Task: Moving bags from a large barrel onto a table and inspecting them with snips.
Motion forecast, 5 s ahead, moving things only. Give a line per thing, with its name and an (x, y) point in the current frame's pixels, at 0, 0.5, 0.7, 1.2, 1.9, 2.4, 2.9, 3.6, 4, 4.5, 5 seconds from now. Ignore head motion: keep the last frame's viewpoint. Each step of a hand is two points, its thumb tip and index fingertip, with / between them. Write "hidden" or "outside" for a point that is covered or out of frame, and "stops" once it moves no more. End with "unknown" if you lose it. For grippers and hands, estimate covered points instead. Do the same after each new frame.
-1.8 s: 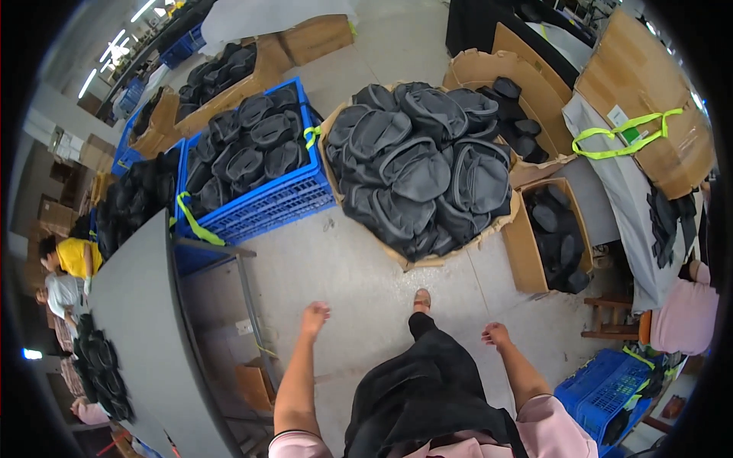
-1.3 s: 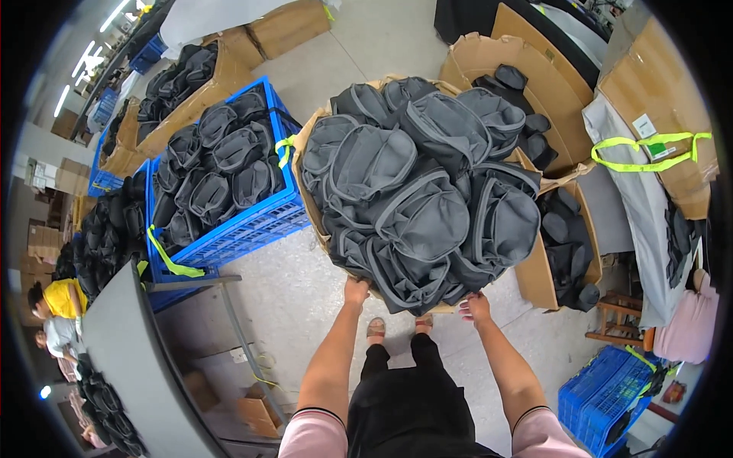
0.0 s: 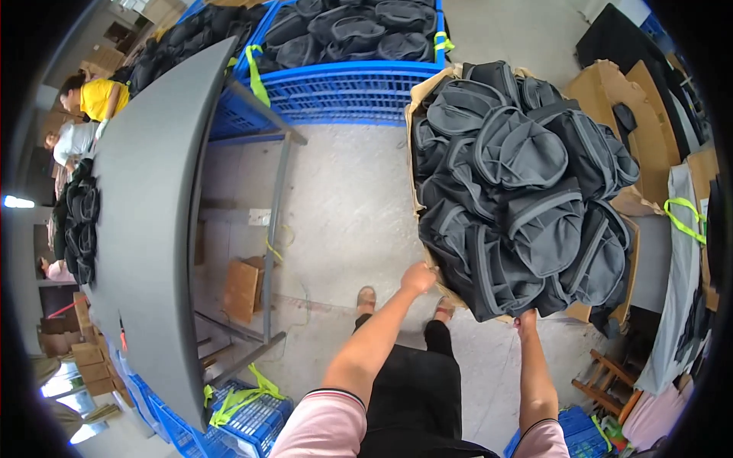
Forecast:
large cardboard barrel: (513, 192) (493, 209) (480, 210) (437, 231) (430, 216) stops
bunch of dark gray bags: (533, 200) (500, 220) (489, 216) (441, 237) (440, 230) (447, 225) (439, 227) (434, 228) (432, 226) (430, 228) (417, 231)
left hand: (433, 269)/(426, 277) (399, 319)/(392, 329) (412, 330)/(406, 340) (419, 350)/(421, 355) (385, 224)/(412, 157) (384, 208)/(424, 162) (379, 201)/(392, 185) (368, 202)/(388, 195) (370, 207)/(392, 201) (373, 204)/(382, 201) (358, 202)/(367, 196)
right hand: (518, 303)/(515, 306) (511, 330)/(508, 327) (516, 327)/(514, 324) (512, 325)/(510, 326) (503, 303)/(543, 259) (506, 289)/(541, 235) (505, 269)/(509, 204) (511, 283)/(517, 222) (511, 258)/(499, 183) (514, 270)/(504, 205) (543, 284)/(529, 201)

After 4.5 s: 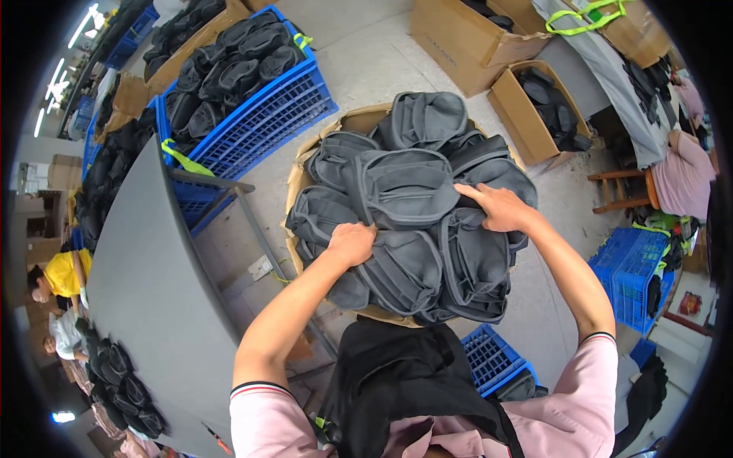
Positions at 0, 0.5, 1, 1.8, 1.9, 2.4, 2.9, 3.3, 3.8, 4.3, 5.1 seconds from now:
bunch of dark gray bags: (412, 231) (413, 249) (244, 309) (170, 378) (171, 362) (160, 334) stops
pair of dark gray bags: hidden hidden hidden hidden hidden (340, 185) (340, 185) (340, 185) (348, 199) (349, 203) (346, 213)
pair of dark gray bags: (447, 132) (447, 132) (447, 132) (447, 132) (447, 132) (447, 132) (451, 145) (454, 152) (453, 156) (450, 158) (487, 138)
left hand: (362, 245)/(366, 236) (360, 263)/(361, 252) (193, 370)/(193, 356) (187, 421)/(159, 398) (178, 414)/(154, 396) (301, 238)/(295, 191) (392, 170)/(386, 125) (372, 152)/(372, 149) (350, 205)/(352, 198) (355, 208)/(356, 175) (335, 218)/(332, 212)
right hand: (490, 225)/(455, 186) (514, 241)/(475, 194) (274, 280)/(206, 235) (164, 349)/(135, 348) (187, 320)/(155, 309) (507, 203)/(520, 167) (499, 172)/(506, 142) (508, 173)/(503, 147) (475, 161)/(465, 158) (475, 160)/(449, 132) (494, 142)/(486, 116)

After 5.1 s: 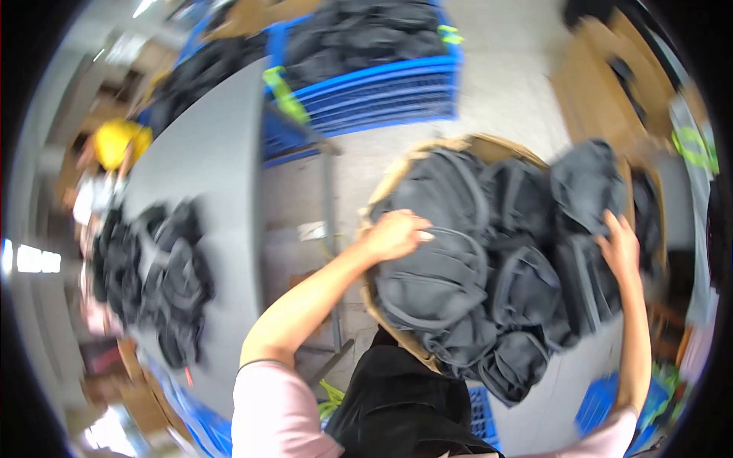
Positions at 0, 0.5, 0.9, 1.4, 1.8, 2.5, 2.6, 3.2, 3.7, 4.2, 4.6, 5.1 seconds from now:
pair of dark gray bags: (433, 240) (235, 353) (219, 355) (190, 345) (179, 349) stops
pair of dark gray bags: (590, 229) (291, 219) (195, 257) (181, 308) stops
bunch of dark gray bags: hidden hidden hidden hidden (489, 303) (489, 303) (495, 309) (505, 310) (509, 288) (511, 275) (510, 273) (496, 284)
left hand: (421, 240)/(419, 232) (213, 366)/(213, 358) (205, 365)/(204, 362) (184, 361)/(171, 353) (310, 328)/(294, 298) (438, 311)/(446, 287) (441, 305)/(452, 280) (445, 296)/(457, 278) (455, 269)/(492, 227) (460, 246)/(504, 209) (460, 249)/(479, 228) (430, 283)/(445, 258)
right hand: (595, 238)/(601, 210) (286, 223)/(271, 190) (185, 260)/(178, 231) (180, 284)/(159, 257) (483, 288)/(494, 258) (535, 360)/(551, 328) (536, 352)/(545, 323) (574, 342)/(575, 302) (573, 314)/(572, 290) (563, 304)/(562, 282) (559, 301)/(557, 279) (551, 328)/(551, 301)

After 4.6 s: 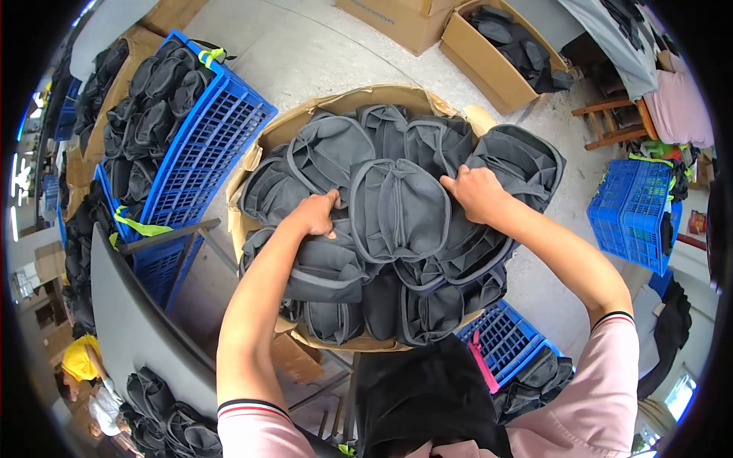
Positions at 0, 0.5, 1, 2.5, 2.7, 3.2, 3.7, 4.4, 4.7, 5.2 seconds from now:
bunch of dark gray bags: (403, 212) (373, 251) (198, 400) (207, 433) (197, 432) stops
left hand: (330, 238)/(335, 202) (309, 303)/(304, 270) outside/(203, 445) outside outside (302, 390)/(279, 379) (393, 321)/(367, 296) (396, 320)/(357, 291) (389, 308)/(347, 280) (392, 305)/(369, 294)
right hand: (469, 203)/(449, 184) (458, 259)/(436, 230) (196, 422)/(171, 402) (217, 425)/(190, 405) (225, 415)/(198, 398) (417, 299)/(404, 276) (460, 329)/(445, 307) (461, 259)/(429, 250) (464, 257)/(438, 246) (471, 258)/(460, 251)

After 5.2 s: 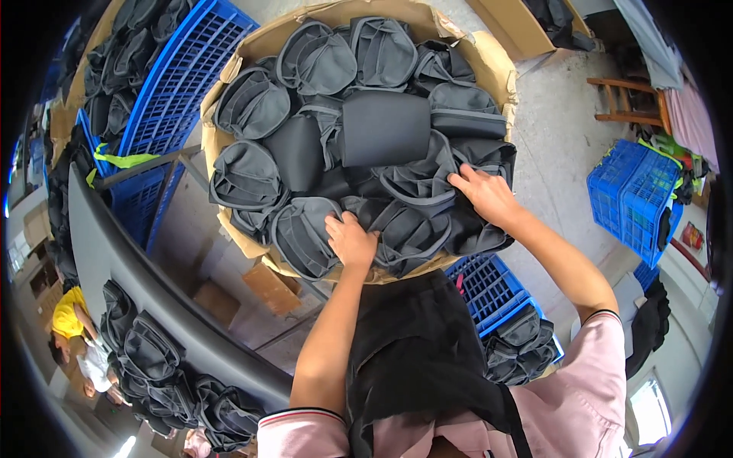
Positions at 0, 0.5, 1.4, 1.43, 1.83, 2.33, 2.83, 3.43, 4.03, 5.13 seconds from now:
bunch of dark gray bags: (399, 200) (405, 185) (406, 182) (407, 182) (408, 192) (413, 216) (395, 223) (162, 418) (176, 390) (159, 399)
left hand: (374, 234)/(350, 219) (355, 203)/(344, 184) (345, 186)/(344, 154) (346, 185)/(346, 154) (349, 207)/(357, 183) (364, 253)/(369, 211) (345, 270)/(350, 252) (180, 456)/(164, 444) (201, 426)/(179, 421) (265, 340)/(249, 310)
right hand: (467, 190)/(456, 181) (471, 141)/(453, 135) (466, 151)/(450, 145) (467, 152)/(451, 145) (475, 173)/(466, 168) (508, 208)/(497, 205) (525, 199)/(508, 199) (103, 403)/(105, 412) (133, 394)/(138, 400) (454, 204)/(449, 183)

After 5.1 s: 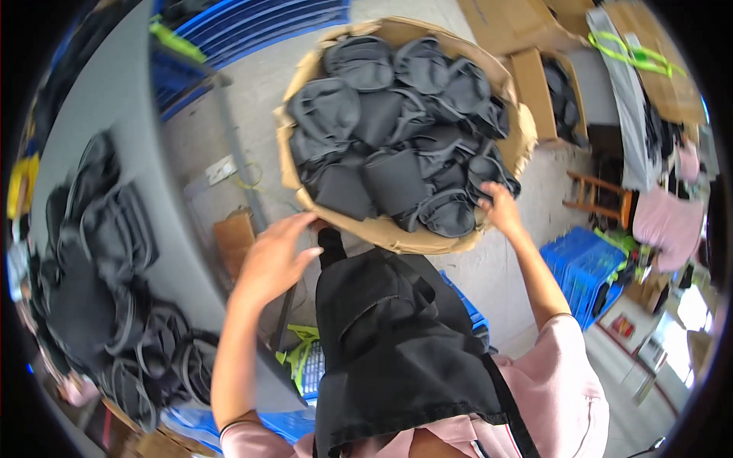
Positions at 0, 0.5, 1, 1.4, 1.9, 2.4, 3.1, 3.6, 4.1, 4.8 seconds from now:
pair of dark gray bags: (341, 88) (341, 88) (341, 88) (338, 85) (335, 89) (359, 88) (82, 301) outside (94, 384) (114, 418)
pair of dark gray bags: (412, 132) (412, 132) (409, 134) (397, 137) (395, 139) (433, 147) (452, 125) (27, 262) (57, 351) (75, 381)
left hand: (314, 255)/(309, 216) (392, 174)/(377, 162) (316, 112)/(314, 81) (339, 94)/(345, 76) (335, 91)/(339, 86) (346, 93)/(358, 85) (94, 328)/(55, 289) unknown
right hand: (479, 204)/(481, 188) (459, 181)/(453, 158) (457, 146)/(448, 133) (415, 128)/(417, 109) (399, 128)/(388, 101) (450, 150)/(450, 130) (500, 116)/(482, 83) unknown

